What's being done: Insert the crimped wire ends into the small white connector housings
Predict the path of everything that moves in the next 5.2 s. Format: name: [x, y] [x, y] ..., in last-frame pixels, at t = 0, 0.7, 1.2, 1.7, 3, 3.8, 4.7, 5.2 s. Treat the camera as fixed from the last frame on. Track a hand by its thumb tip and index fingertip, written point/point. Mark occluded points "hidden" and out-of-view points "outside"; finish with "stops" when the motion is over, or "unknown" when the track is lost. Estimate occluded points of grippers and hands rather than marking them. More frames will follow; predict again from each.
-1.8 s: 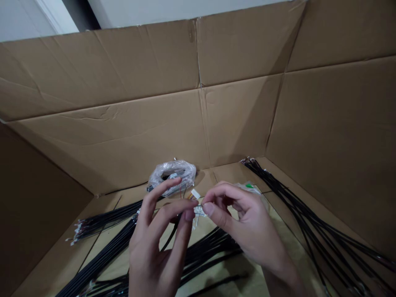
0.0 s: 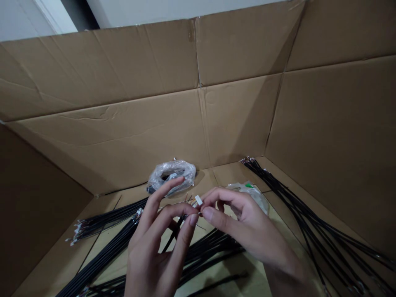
black cable with colored crimped wires: [176, 228] [185, 213] [184, 209] [185, 208] [185, 208] [184, 207] [186, 206] [167, 232]
small white connector housing: [199, 200] [205, 206] [203, 212] [204, 211] [204, 212] [202, 212] [204, 217] [199, 210]
left hand: [187, 214]/[199, 218] [190, 215]/[198, 221] [187, 220]/[196, 224] [186, 218]/[195, 224] [185, 218]/[195, 221] [182, 219]/[196, 217] [181, 220]/[196, 219] [177, 213]/[192, 217]
right hand: [198, 207]/[200, 215] [200, 203]/[205, 210] [199, 208]/[206, 219] [200, 208]/[206, 218] [200, 208]/[206, 218] [199, 208]/[204, 220] [199, 212]/[206, 226] [202, 209]/[198, 210]

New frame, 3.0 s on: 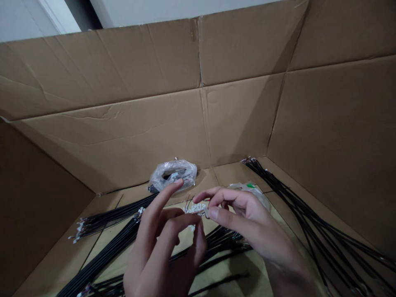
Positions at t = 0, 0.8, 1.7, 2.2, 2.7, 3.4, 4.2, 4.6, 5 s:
black cable with colored crimped wires: [187, 208] [186, 206] [188, 206] [169, 232] [177, 225] [182, 229] [185, 219] [185, 220] [183, 233]
small white connector housing: [207, 212] [205, 212] [206, 217] [201, 210] [203, 202] [208, 209] [204, 210] stops
left hand: [187, 217]/[197, 221] [184, 219]/[198, 216] [183, 220]/[199, 219] [179, 213]/[194, 217] [183, 210]/[197, 207] [189, 214]/[203, 220] [197, 209]/[201, 223] [197, 210]/[198, 222] [195, 211]/[202, 218]
right hand: [203, 208]/[208, 218] [202, 208]/[206, 220] [201, 212]/[208, 226] [204, 209]/[200, 210] [200, 206]/[206, 214] [211, 206]/[206, 204] [202, 211]/[207, 218] [202, 208]/[207, 215] [203, 206]/[208, 212]

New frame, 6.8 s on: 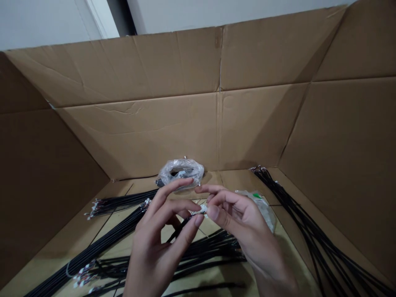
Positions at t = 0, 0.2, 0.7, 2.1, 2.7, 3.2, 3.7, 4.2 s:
black cable with colored crimped wires: [179, 228] [179, 227] [181, 229] [189, 223] [197, 214] [194, 219] stops
small white connector housing: [204, 209] [205, 205] [205, 207] [207, 205] [211, 195] [210, 198] stops
left hand: [196, 211]/[201, 220] [195, 210]/[206, 214] [211, 213]/[207, 211] [193, 210]/[205, 210] [198, 201]/[209, 203] [196, 204]/[206, 206] [196, 210]/[207, 211] [196, 206]/[208, 206]
right hand: [202, 205]/[205, 214] [203, 205]/[205, 212] [204, 202]/[207, 212] [207, 198]/[201, 196] [208, 191]/[202, 187] [208, 194]/[203, 191] [206, 198]/[202, 194] [206, 198]/[201, 193]

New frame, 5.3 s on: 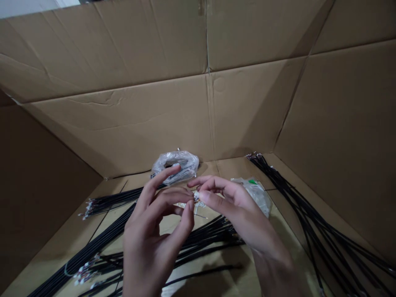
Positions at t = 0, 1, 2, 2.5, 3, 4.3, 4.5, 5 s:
black cable with colored crimped wires: [186, 206] [188, 219] [191, 225] [184, 230] [190, 232] [186, 231] [187, 230] [182, 237]
small white connector housing: [197, 196] [198, 207] [197, 204] [199, 202] [202, 198] [199, 203] [203, 205] [202, 212]
left hand: [189, 201]/[197, 211] [183, 207]/[192, 230] [185, 207]/[193, 227] [188, 208]/[198, 211] [190, 205]/[203, 205] [190, 211]/[199, 213] [195, 219]/[205, 221] [196, 222]/[211, 229]
right hand: [195, 191]/[199, 198] [190, 212]/[188, 209] [196, 202]/[195, 216] [197, 193]/[198, 219] [201, 192]/[196, 206] [198, 197]/[203, 216] [200, 198]/[207, 216] [199, 206]/[208, 225]

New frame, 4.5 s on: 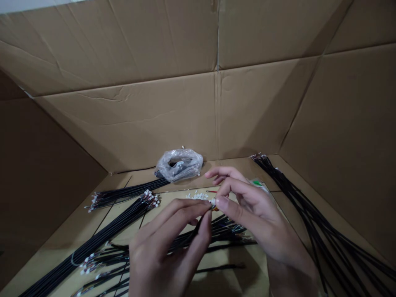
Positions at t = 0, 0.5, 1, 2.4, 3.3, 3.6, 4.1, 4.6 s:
black cable with colored crimped wires: [197, 227] [193, 233] [189, 234] [193, 217] [199, 201] [179, 218] [188, 205] [185, 210]
small white connector housing: [213, 202] [212, 209] [211, 211] [207, 197] [211, 191] [207, 191] [195, 196] [193, 203]
left hand: [205, 216]/[215, 218] [206, 219]/[222, 227] [207, 214]/[219, 232] [201, 202]/[207, 206] [202, 197]/[186, 178] [200, 195]/[188, 179] [191, 204]/[180, 184] [186, 209]/[174, 183]
right hand: [210, 195]/[217, 213] [210, 203]/[218, 222] [209, 203]/[217, 222] [205, 191]/[210, 207] [210, 187]/[197, 192] [204, 187]/[194, 190] [192, 192]/[189, 198] [190, 198]/[189, 206]

